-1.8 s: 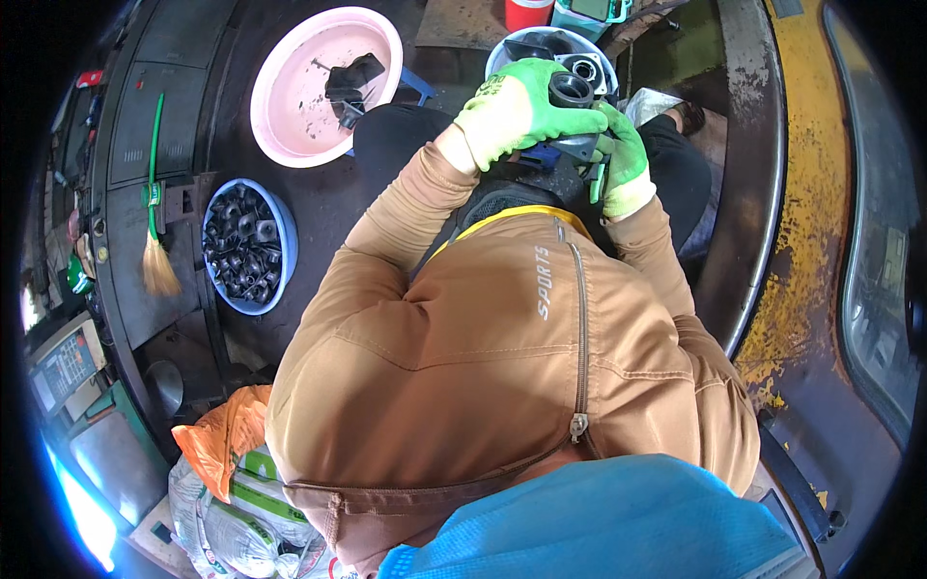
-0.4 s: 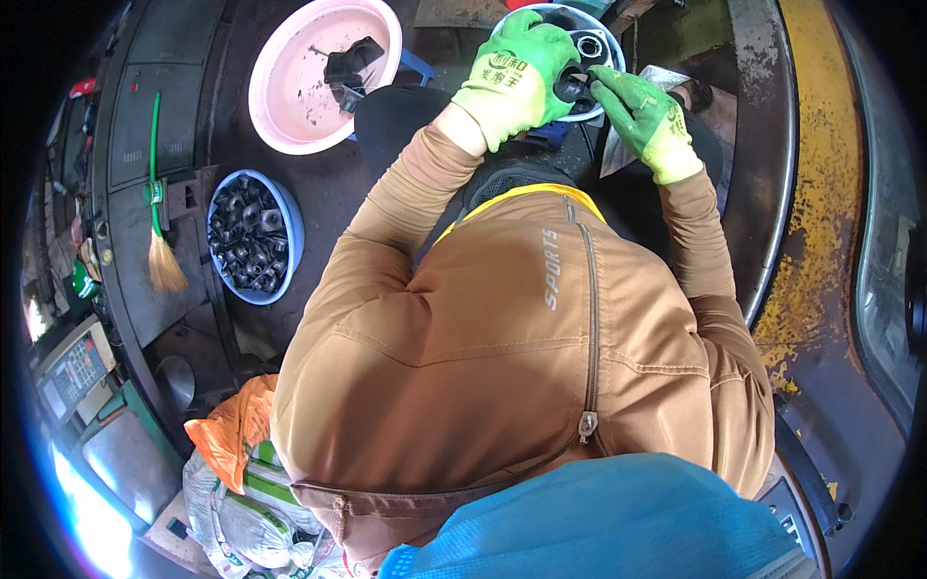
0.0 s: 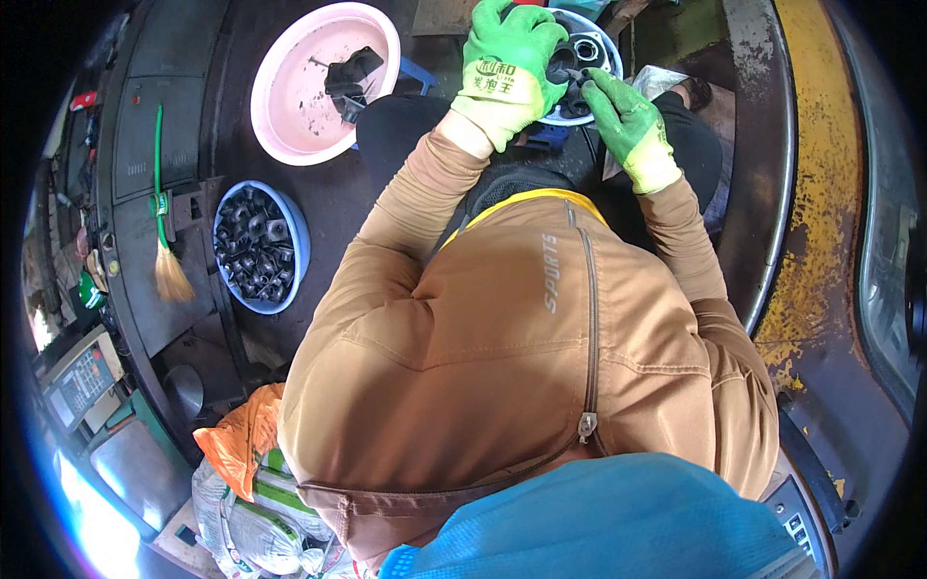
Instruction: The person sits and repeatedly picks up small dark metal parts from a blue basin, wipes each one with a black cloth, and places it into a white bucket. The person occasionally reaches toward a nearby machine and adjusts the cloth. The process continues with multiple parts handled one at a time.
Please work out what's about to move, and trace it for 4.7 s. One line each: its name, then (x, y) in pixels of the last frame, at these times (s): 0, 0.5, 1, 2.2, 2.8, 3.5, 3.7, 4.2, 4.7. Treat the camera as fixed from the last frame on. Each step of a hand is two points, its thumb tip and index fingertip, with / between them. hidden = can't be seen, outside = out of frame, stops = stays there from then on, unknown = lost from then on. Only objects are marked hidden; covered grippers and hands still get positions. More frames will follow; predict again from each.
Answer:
black plastic flanged part: (556, 61) (542, 34) (551, 32) (370, 241) hidden hidden hidden hidden hidden
black plastic flanged part: hidden hidden hidden (533, 59) (533, 59) (533, 59) (533, 59) (542, 41) (615, 94)
green-handled cutting pliers: (584, 80) (567, 84) (613, 161) (643, 123) (637, 129) (625, 137) (625, 135) (622, 140) hidden
left hand: (564, 73)/(567, 36) (552, 67)/(559, 33) (559, 55)/(552, 14) (354, 259)/(360, 251) (312, 228)/(310, 225) (381, 64)/(384, 50) (534, 62)/(523, 44) (551, 50)/(526, 20) (626, 127)/(618, 50)
right hand: (585, 97)/(587, 74) (563, 91)/(558, 85) (626, 55)/(617, 62) (638, 91)/(630, 95) (633, 84)/(621, 92) (637, 103)/(622, 106) (636, 102)/(623, 101) (631, 105)/(618, 102) (585, 115)/(596, 70)

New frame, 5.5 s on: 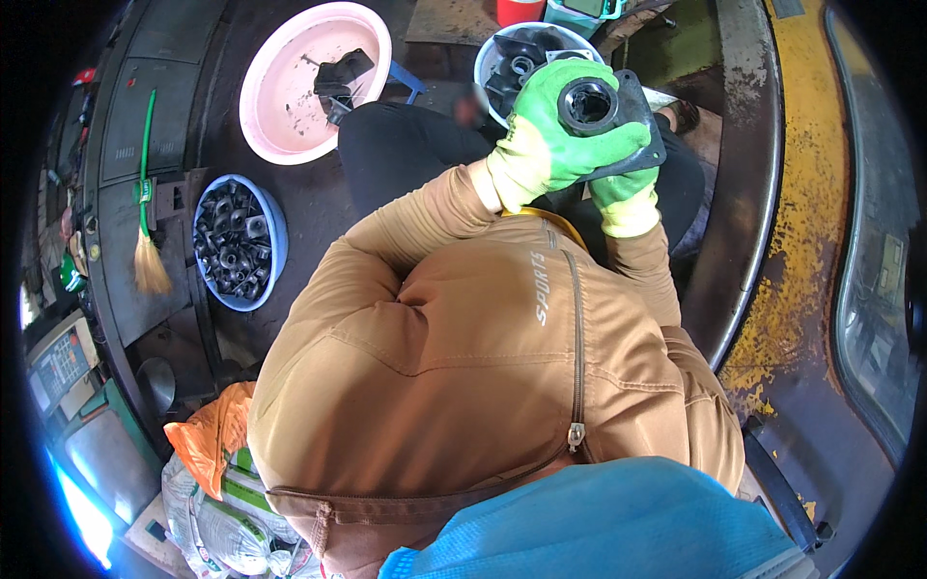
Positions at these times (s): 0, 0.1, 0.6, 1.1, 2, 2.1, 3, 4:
black plastic flanged part: (605, 119) (602, 117) (591, 132) (586, 124) (591, 124) (590, 124) (602, 103) (564, 91)
left hand: (626, 143)/(612, 90) (622, 145)/(612, 92) (608, 163)/(620, 120) (572, 157)/(615, 123) (605, 148)/(618, 103) (604, 151)/(614, 108) (602, 138)/(633, 66) (560, 114)/(585, 95)
right hand: (582, 130)/(595, 93) (581, 137)/(589, 98) (578, 164)/(575, 123) (579, 117)/(564, 94) (557, 149)/(562, 109) (556, 155)/(559, 116) (568, 117)/(579, 66) (579, 117)/(546, 113)

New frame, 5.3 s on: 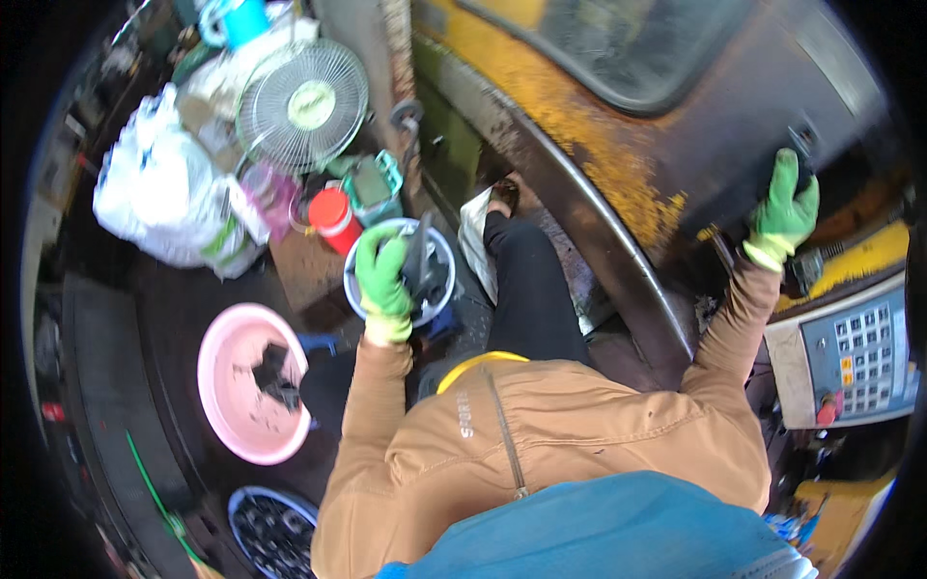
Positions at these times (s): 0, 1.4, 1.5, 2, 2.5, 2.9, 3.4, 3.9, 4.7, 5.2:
black plastic flanged part: (416, 258) (460, 242) (499, 200) (557, 137) (595, 175) (653, 247) (685, 302) (444, 285) (386, 343) (387, 342)
black plastic flanged part: hidden (764, 71) (767, 74) (701, 115) (780, 403) (783, 409) (789, 418) (789, 418) hidden hidden
green-handled cutting pliers: hidden hidden hidden hidden hidden (822, 400) (774, 150) (761, 190) (770, 204) (773, 201)
yellow sliding machine door with window: (645, 80) (537, 1) (537, 1) outside outside (624, 7) (654, 44) (651, 58) (681, 96) (681, 96)
left hand: (396, 239)/(396, 224) (465, 221)/(447, 185) (507, 177)/(484, 132) (581, 117)/(587, 101) (623, 154)/(626, 130) (680, 232)/(690, 208) (703, 296)/(727, 276) (454, 274)/(456, 257) (370, 317)/(383, 316) (369, 313)/(385, 313)
right hand: (788, 155)/(788, 153) (769, 71)/(765, 76) (768, 74)/(770, 84) (750, 162)/(743, 155) (767, 421)/(771, 423) (839, 400)/(844, 390) (762, 137)/(745, 124) (784, 159)/(772, 145) (805, 174)/(794, 156) (808, 173)/(795, 154)

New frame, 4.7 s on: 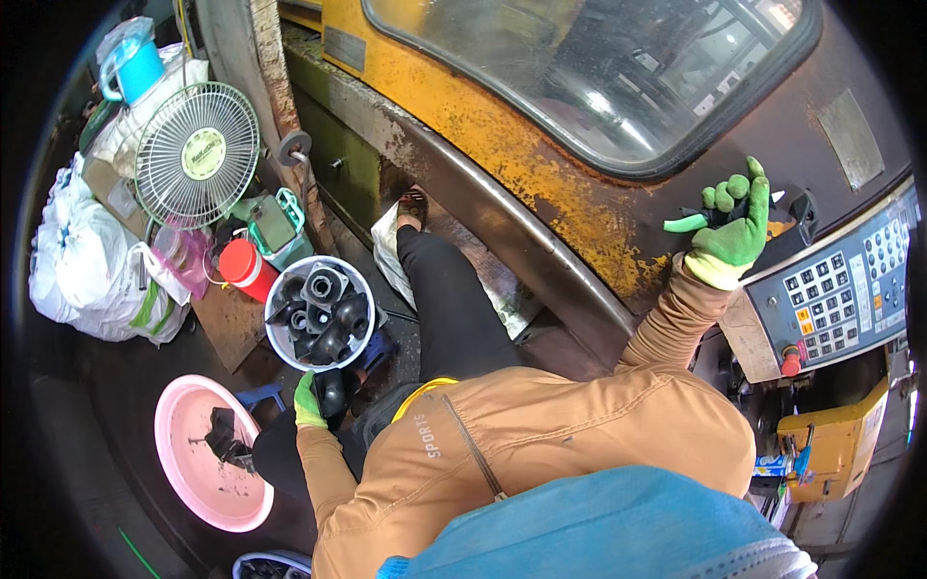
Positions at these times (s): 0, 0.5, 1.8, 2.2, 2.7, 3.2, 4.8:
black plastic flanged part: (332, 392) (332, 392) (339, 397) (297, 374) (334, 287) (342, 310) (359, 302)
green-handled cutting pliers: (720, 216) (724, 213) (721, 212) (724, 213) (468, 290) (408, 314) hidden
left hand: (310, 370)/(323, 366) (308, 367)/(324, 362) (320, 370)/(335, 373) (272, 371)/(286, 356) (352, 309)/(293, 271) (359, 310)/(327, 288) (365, 331)/(326, 272)
right hand: (761, 184)/(748, 162) (765, 183)/(750, 161) (761, 182)/(748, 158) (761, 182)/(748, 157) (450, 247)/(437, 232) (383, 267)/(371, 299) (354, 334)/(328, 299)

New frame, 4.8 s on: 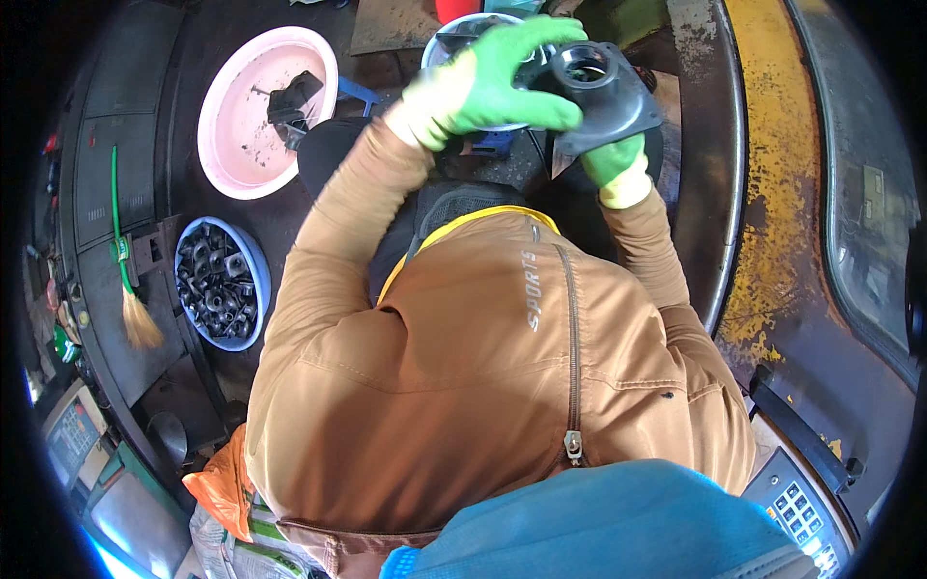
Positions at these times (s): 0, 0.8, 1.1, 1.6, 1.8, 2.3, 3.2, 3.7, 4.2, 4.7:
black plastic flanged part: (600, 93) (560, 202) (570, 103) (574, 125) (567, 138) (474, 39) (544, 89) (532, 85) (522, 78) (487, 70)
green-handled cutting pliers: hidden hidden hidden hidden hidden (575, 156) (568, 144) (575, 140) (562, 137) (568, 105)
left hand: (580, 119)/(594, 41) (544, 238)/(597, 202) (557, 144)/(599, 82) (593, 147)/(595, 93) (577, 172)/(596, 125) (540, 84)/(544, 61) (554, 107)/(546, 47) (543, 97)/(539, 51) (548, 99)/(535, 49) (508, 87)/(491, 57)
right hand: (560, 109)/(569, 60) (527, 186)/(518, 136) (527, 136)/(528, 80) (548, 144)/(546, 89) (535, 169)/(525, 120) (596, 95)/(570, 115) (579, 92)/(552, 72) (572, 97)/(558, 84) (552, 100)/(558, 78) (567, 88)/(557, 75)

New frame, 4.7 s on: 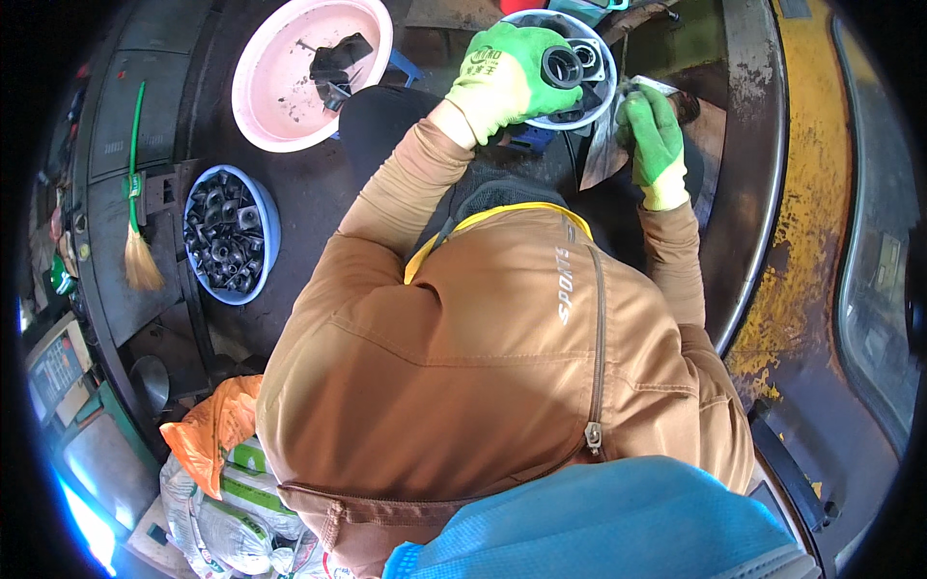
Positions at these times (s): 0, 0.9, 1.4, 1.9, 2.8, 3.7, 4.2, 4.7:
black plastic flanged part: (559, 68) (280, 145) (353, 242) hidden hidden hidden hidden hidden
black plastic flanged part: hidden hidden hidden hidden hidden (609, 88) (604, 103) (604, 113)
green-handled cutting pliers: (627, 119) (643, 139) (640, 141) (637, 143) (662, 104) (624, 145) hidden hidden
left hand: (576, 89)/(564, 56) (267, 148)/(272, 135) (340, 253)/(358, 245) (254, 236)/(247, 238) (414, 56)/(412, 37) (608, 108)/(623, 62) (622, 121)/(609, 72) (620, 129)/(616, 87)

